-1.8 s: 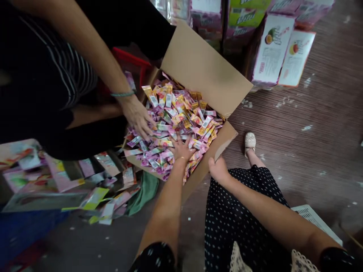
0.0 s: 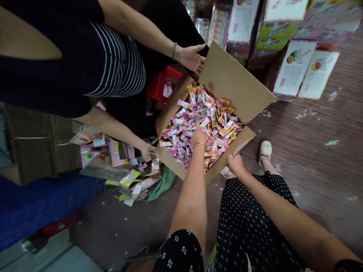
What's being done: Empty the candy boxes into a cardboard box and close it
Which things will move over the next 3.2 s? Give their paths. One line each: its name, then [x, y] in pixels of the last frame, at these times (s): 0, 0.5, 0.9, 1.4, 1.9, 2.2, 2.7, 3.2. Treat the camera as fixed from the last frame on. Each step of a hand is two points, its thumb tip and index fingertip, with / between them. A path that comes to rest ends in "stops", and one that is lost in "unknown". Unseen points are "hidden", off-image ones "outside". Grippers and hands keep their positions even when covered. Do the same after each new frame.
brown cardboard box of candy packets: [207, 121] [201, 126] [198, 120] [191, 127] [191, 125] [188, 127] [186, 130] [196, 130]
left hand: [203, 134]/[202, 128] [162, 196]/[154, 192] [204, 161]/[199, 150] [221, 137]/[222, 131] [212, 135]/[209, 134] [209, 145]/[204, 142] [216, 176]/[211, 164] [206, 175]/[208, 167]
right hand: [229, 154]/[230, 149] [225, 145]/[230, 138] [244, 117]/[251, 99] [217, 132]/[216, 117] [215, 135]/[209, 124] [214, 141]/[208, 129] [223, 143]/[222, 131] [209, 141]/[214, 135]

